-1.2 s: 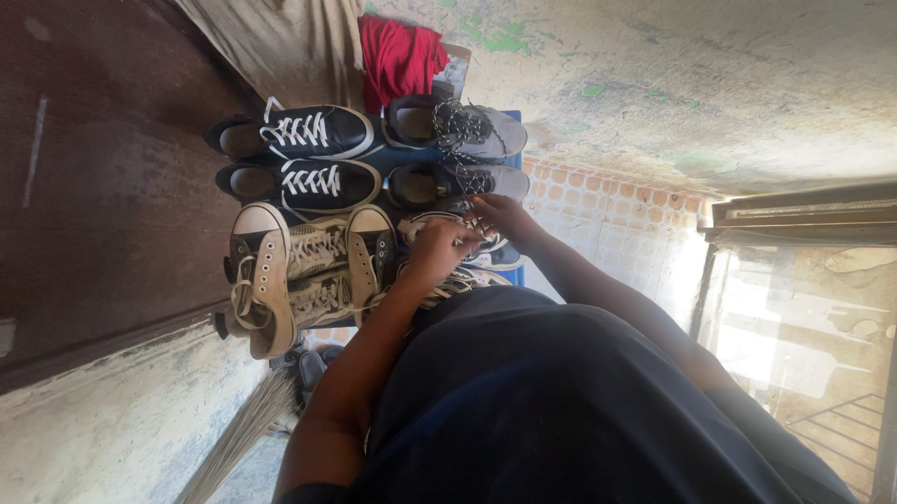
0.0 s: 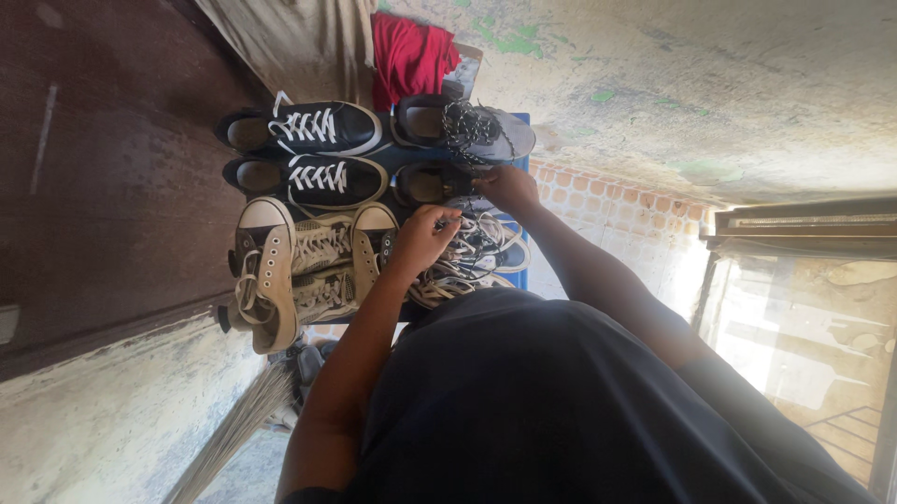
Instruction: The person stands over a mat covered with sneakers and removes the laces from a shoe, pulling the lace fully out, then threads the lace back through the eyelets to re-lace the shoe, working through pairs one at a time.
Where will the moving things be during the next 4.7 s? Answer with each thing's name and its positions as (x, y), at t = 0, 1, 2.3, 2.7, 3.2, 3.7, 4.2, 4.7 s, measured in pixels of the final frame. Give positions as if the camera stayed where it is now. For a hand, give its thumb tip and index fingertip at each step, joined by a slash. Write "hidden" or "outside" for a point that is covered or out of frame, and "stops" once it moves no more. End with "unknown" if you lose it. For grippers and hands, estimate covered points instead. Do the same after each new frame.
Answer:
black-and-white speckled shoelace: (468, 204) (469, 166) (466, 164) (455, 176) (469, 192) (474, 196) (473, 205) (473, 225)
left hand: (458, 224)/(456, 213) (467, 155)/(465, 144) (433, 143)/(438, 134) (442, 193)/(434, 187) (481, 190)/(477, 198) (476, 202)/(470, 213) (474, 207)/(476, 210) (470, 245)/(465, 249)
right hand: (478, 185)/(484, 181) (477, 171)/(474, 173) (486, 159)/(486, 151) (472, 192)/(475, 186) (486, 226)/(482, 211) (482, 201)/(481, 204) (477, 233)/(479, 233) (477, 231)/(470, 231)

